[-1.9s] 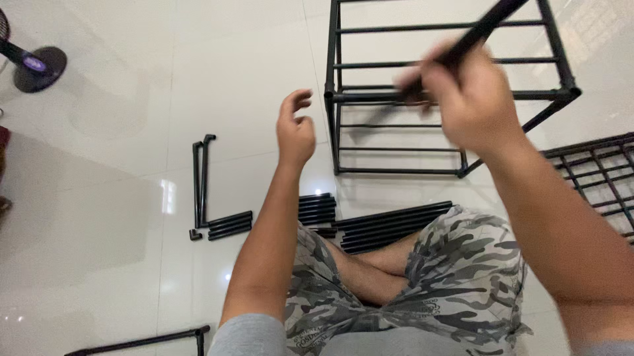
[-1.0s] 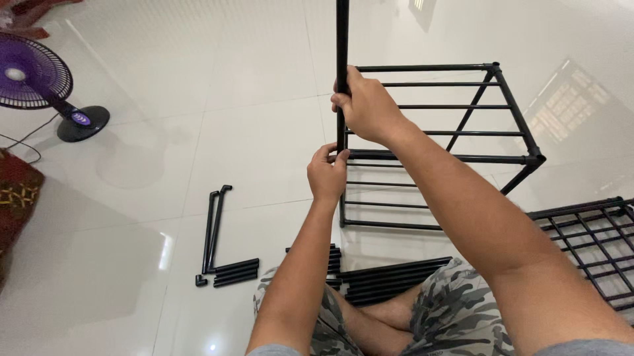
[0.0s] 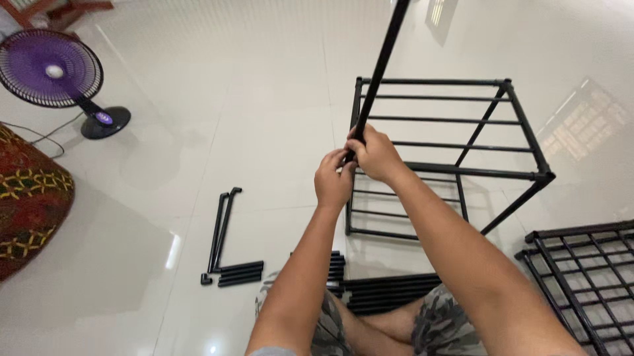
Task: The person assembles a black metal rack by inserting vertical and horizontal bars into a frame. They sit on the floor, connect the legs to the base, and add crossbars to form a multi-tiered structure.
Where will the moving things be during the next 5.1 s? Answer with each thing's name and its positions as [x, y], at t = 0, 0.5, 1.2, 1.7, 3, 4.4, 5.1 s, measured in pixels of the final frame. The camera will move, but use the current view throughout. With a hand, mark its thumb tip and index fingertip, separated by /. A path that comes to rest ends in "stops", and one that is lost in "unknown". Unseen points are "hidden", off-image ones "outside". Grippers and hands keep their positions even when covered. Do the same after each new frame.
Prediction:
black metal rack frame: [441, 161] [441, 158] [441, 156] [444, 158] [441, 150] [372, 122] [373, 122]
long black rod: [379, 71] [359, 94] [363, 95] [395, 97] [352, 132] [251, 26] [305, 40]
long black rod: hidden hidden hidden hidden hidden [389, 256] [492, 123]
left hand: [352, 163]/[347, 152] [351, 168]/[347, 154] [352, 167]/[346, 156] [356, 174]/[348, 166] [356, 175]/[350, 165] [267, 91]/[262, 91] [345, 146]/[351, 127]
right hand: [351, 140]/[352, 138] [348, 139]/[350, 139] [351, 141]/[351, 140] [363, 130]/[362, 133] [351, 144]/[351, 142] [384, 256]/[382, 255] [449, 181]/[450, 181]

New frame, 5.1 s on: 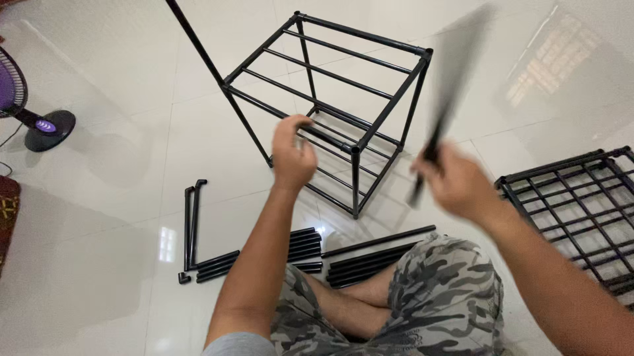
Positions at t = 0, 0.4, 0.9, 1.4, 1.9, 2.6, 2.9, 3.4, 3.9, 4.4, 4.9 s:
black metal rack frame: [332, 109] [334, 122] [336, 125] [337, 125] [322, 132] [354, 114] [350, 94] [332, 109] [333, 114] [387, 107] [408, 109]
long black rod: [443, 114] [407, 73] [368, 61] [374, 80] [198, 33] stops
long black rod: [378, 241] [378, 241] [378, 241] [378, 241] [378, 241] [378, 241] [378, 241] [387, 228] [394, 218] [574, 100] [402, 66]
left hand: [305, 140]/[308, 119] [377, 161]/[366, 143] [375, 157]/[367, 150] [373, 156]/[366, 149] [366, 169]/[332, 157] [278, 130]/[268, 118] [355, 130]/[348, 105] [400, 136]/[376, 119] [386, 142]/[377, 131] [396, 157]/[392, 142] [366, 151]/[361, 129]
right hand: [421, 164]/[423, 163] [385, 85]/[389, 83] [358, 101]/[364, 93] [361, 109]/[362, 103] [385, 118]/[376, 108] [342, 138]/[335, 122] [346, 198]/[350, 199] [361, 235]/[361, 232] [395, 218]/[392, 211] [565, 143]/[577, 140] [396, 57]/[399, 56]

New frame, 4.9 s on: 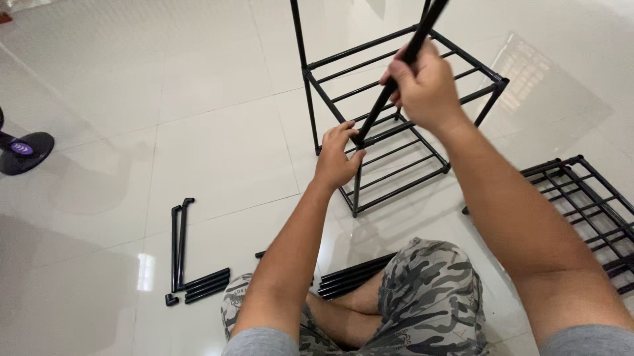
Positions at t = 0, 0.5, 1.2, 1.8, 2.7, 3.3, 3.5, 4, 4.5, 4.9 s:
black metal rack frame: [401, 114] [395, 114] [399, 94] [398, 98] [416, 68] [365, 92] [349, 93] [311, 87] [287, 85] [290, 101]
long black rod: [406, 59] [369, 52] [363, 33] [358, 27] outside stops
long black rod: hidden hidden hidden hidden hidden [390, 215] [433, 162] [394, 35] [374, 27] [358, 90]
left hand: [363, 154]/[358, 134] [370, 144]/[360, 134] [364, 128]/[363, 124] [368, 146]/[341, 134] [475, 63]/[461, 49] [358, 98]/[354, 89] [338, 114]/[335, 104] [350, 129]/[342, 97] [363, 118]/[356, 112] [370, 122]/[361, 113]
right hand: [394, 61]/[396, 60] [364, 81]/[366, 77] [351, 73]/[355, 69] [364, 233]/[363, 228] [363, 235]/[364, 234] [396, 225]/[384, 217] [458, 181]/[441, 173] outside [379, 8]/[371, 22] [360, 29]/[361, 56]

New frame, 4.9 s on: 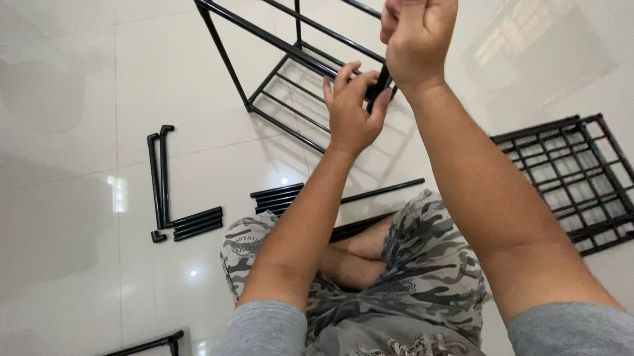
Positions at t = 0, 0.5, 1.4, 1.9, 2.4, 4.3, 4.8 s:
black metal rack frame: [302, 54] [320, 62] [357, 66] [374, 85] [374, 85] [374, 85] [389, 41]
long black rod: [388, 61] [389, 56] outside outside outside hidden outside
left hand: [389, 96]/[382, 83] [390, 84]/[386, 74] [389, 103]/[386, 75] outside outside [290, 25]/[259, 22] outside
right hand: outside/[403, 16] outside/[388, 32] [378, 40]/[376, 61] outside outside [438, 252]/[442, 244] [425, 278]/[431, 273]

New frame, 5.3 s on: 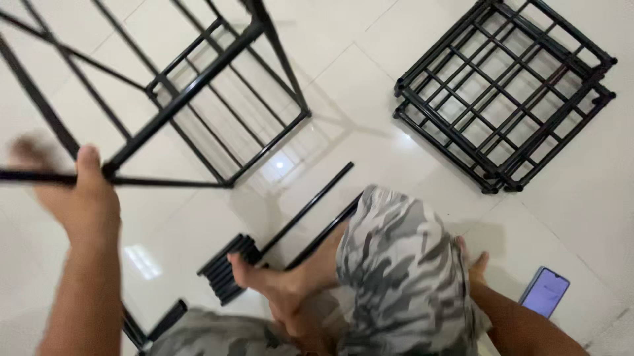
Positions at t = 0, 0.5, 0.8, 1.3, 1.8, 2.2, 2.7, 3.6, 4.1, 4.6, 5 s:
black metal rack frame: [188, 89] [204, 84] [201, 107] [248, 156] [240, 101] stops
long black rod: hidden hidden hidden [254, 160] [370, 42] [362, 106] [362, 106] [362, 106] [362, 106] [362, 106] hidden
long black rod: [40, 178] [13, 205] [3, 211] [125, 242] [128, 201] [128, 201] [128, 201] hidden hidden hidden hidden
black barred shelf panel: [505, 89] [505, 89] [505, 89] [505, 89] [505, 89] [505, 89] [571, 69] hidden hidden hidden hidden
left hand: [90, 151]/[26, 141] [124, 186]/[139, 186] [129, 206]/[148, 202] outside outside [299, 123]/[272, 102] [295, 111]/[284, 112] [102, 161]/[132, 144] [53, 217]/[85, 219] [140, 175]/[147, 170] [109, 160]/[126, 153]
right hand: [449, 241]/[457, 230] [465, 169]/[478, 151] outside outside outside [460, 112]/[483, 94] [508, 158]/[519, 149] [333, 83]/[339, 65] outside outside/[343, 5] outside

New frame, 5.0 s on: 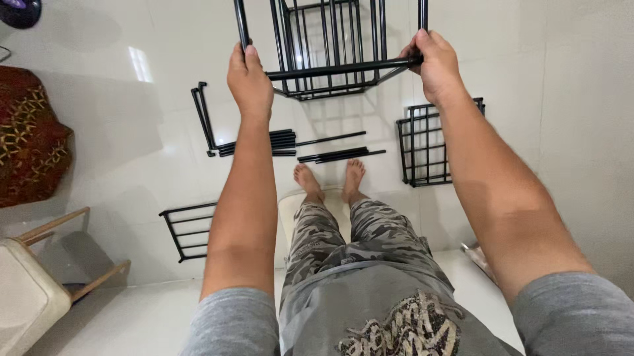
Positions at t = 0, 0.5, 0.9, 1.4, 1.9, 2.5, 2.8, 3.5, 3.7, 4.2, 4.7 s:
black barred shelf panel: [332, 25] [315, 24] [303, 15] outside outside [226, 12] [199, 7] outside outside outside outside
left hand: [250, 49]/[254, 44] [255, 57]/[258, 50] [256, 55]/[262, 51] [253, 56]/[259, 48] [252, 53]/[260, 44] [243, 68]/[267, 59] [278, 84]/[259, 64] [264, 76]/[272, 65] [265, 68]/[282, 71] [269, 72]/[282, 76] [289, 47]/[285, 65]
right hand: [422, 33]/[414, 47] [422, 36]/[414, 49] [424, 34]/[417, 47] [427, 32]/[422, 47] [429, 29]/[424, 44] [444, 18]/[439, 35] [446, 17]/[441, 34] [447, 21]/[442, 36] [445, 20]/[440, 36] [445, 25]/[438, 41] [428, 31]/[424, 55]

